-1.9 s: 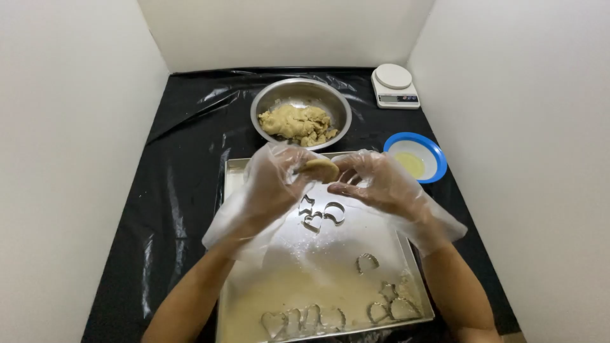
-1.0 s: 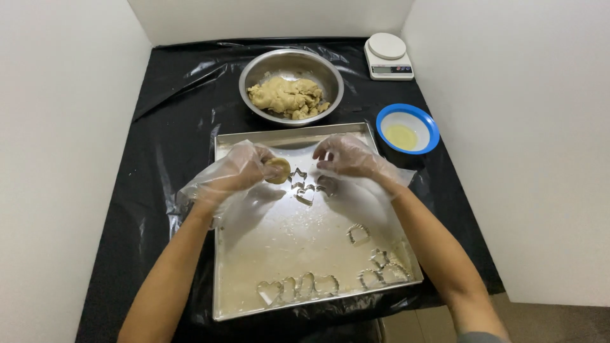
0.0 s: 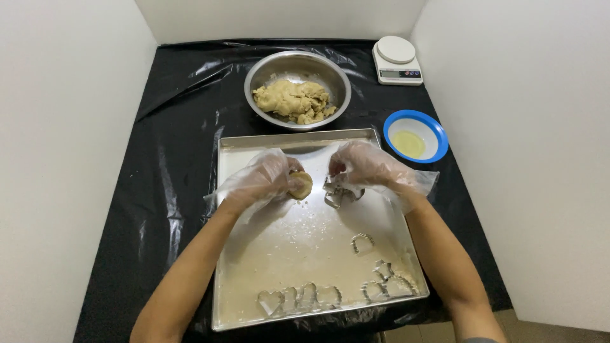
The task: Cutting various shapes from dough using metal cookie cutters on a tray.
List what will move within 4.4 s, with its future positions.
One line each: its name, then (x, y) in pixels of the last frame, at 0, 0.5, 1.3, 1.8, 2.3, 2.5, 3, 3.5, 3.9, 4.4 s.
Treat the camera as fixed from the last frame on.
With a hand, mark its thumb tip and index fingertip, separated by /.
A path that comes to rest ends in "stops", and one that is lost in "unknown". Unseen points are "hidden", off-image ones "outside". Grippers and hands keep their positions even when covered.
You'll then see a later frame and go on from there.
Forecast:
crescent metal cookie cutter: (354, 191) (355, 189) (355, 189) (354, 187) (351, 184) (347, 174) (350, 150) (314, 166) (307, 172) (298, 181)
left hand: (300, 191)/(299, 177) (313, 214)/(315, 181) (306, 147)/(288, 141) (273, 131)/(276, 137) (262, 131)/(270, 145) (265, 132)/(266, 148) (268, 134)/(269, 149) (263, 139)/(265, 155) stops
right hand: (337, 182)/(334, 176) (336, 161)/(336, 160) (351, 175)/(353, 175) (358, 188)/(355, 188) (358, 176)/(353, 181) (352, 169)/(350, 170) (352, 147)/(347, 141) (311, 159)/(306, 156) (308, 167)/(306, 166) (300, 172)/(299, 172)

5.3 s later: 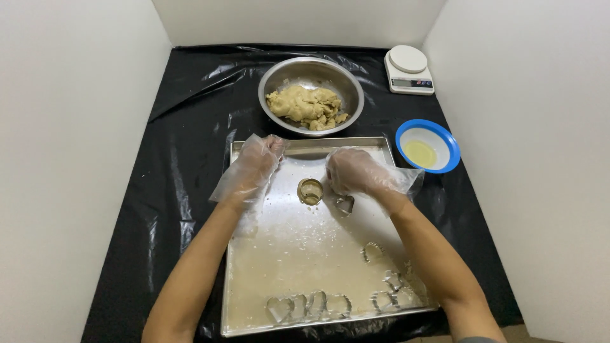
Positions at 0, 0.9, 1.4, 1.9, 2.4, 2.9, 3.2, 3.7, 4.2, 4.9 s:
left hand: (279, 146)/(275, 157) (277, 147)/(276, 153) (284, 150)/(279, 157) (282, 153)/(279, 149) (283, 157)/(280, 154) (284, 156)/(282, 154) (286, 155)/(285, 153) (290, 153)/(289, 151) (292, 155)/(290, 154) (293, 157)/(293, 156)
right hand: (336, 186)/(339, 178) (331, 176)/(335, 175) (334, 156)/(333, 157) (330, 180)/(332, 174) (329, 182)/(335, 178) (331, 180)/(335, 176) (330, 133)/(333, 136) (323, 114)/(327, 114) (305, 161)/(309, 157) (308, 182)/(307, 176)

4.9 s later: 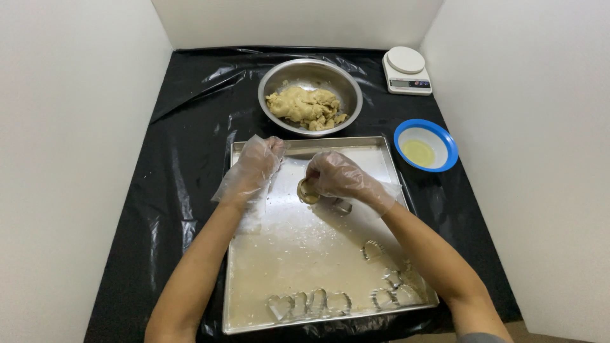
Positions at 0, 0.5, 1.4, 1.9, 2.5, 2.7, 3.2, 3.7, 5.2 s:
left hand: (293, 161)/(293, 160) (295, 162)/(294, 163) (305, 183)/(299, 178) (309, 192)/(303, 195) (317, 186)/(311, 189) (317, 185)/(311, 188) (318, 184)/(313, 186) (317, 179)/(312, 182) (306, 190)/(300, 183)
right hand: (308, 186)/(306, 180) (305, 186)/(305, 176) (317, 181)/(316, 176) (315, 183)/(314, 180) (314, 183)/(315, 182) (314, 182)/(315, 180) (313, 183)/(314, 183) (313, 183)/(315, 179) (318, 187)/(324, 178)

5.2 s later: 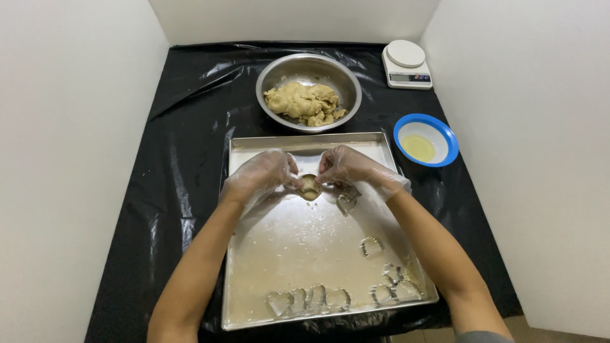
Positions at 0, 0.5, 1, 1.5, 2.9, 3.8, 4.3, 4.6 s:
left hand: (304, 187)/(298, 179) (302, 188)/(295, 177) (302, 182)/(292, 177) (277, 137)/(269, 135) (269, 139)/(264, 144) (267, 140)/(260, 149) (264, 135)/(263, 144) (267, 141)/(263, 147)
right hand: (317, 184)/(322, 174) (317, 186)/(329, 181) (314, 188)/(327, 178) (278, 172)/(282, 159) (262, 187)/(271, 152) (269, 189)/(274, 176) (259, 188)/(265, 161) (254, 189)/(262, 159)

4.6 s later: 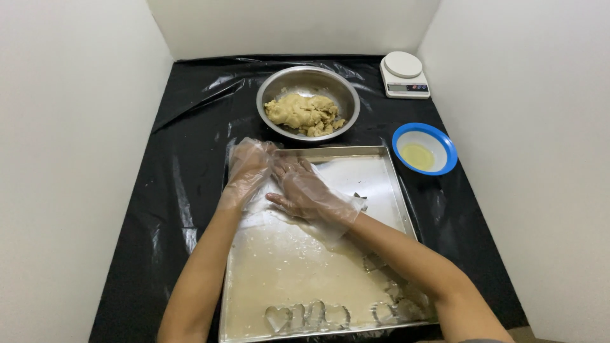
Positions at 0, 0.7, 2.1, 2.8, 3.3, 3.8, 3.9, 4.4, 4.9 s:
right hand: (256, 203)/(264, 172) (287, 164)/(286, 159) (282, 178)/(289, 182) (282, 177)/(290, 180) (288, 162)/(295, 170) (289, 161)/(298, 165) (294, 156)/(301, 165) (284, 170)/(290, 178) (271, 182)/(280, 183)

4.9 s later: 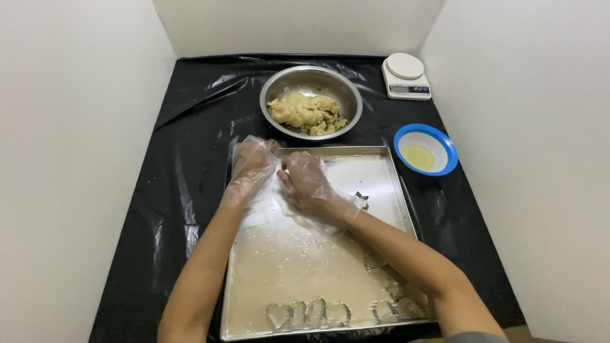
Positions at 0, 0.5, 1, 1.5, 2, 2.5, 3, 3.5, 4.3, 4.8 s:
left hand: (271, 148)/(270, 157) (272, 148)/(269, 155) (270, 154)/(274, 158) (273, 154)/(272, 155) (279, 151)/(281, 153) (273, 155)/(274, 157) (289, 156)/(288, 147) (310, 194)/(300, 186) (301, 162)/(311, 157) (309, 203)/(306, 200)
right hand: (275, 181)/(283, 182) (281, 166)/(286, 173) (275, 171)/(281, 175) (268, 155)/(276, 163) (274, 166)/(285, 169) (302, 181)/(310, 178) (318, 196)/(313, 180) (314, 203)/(317, 197) (319, 206)/(317, 194) (319, 199)/(316, 187)

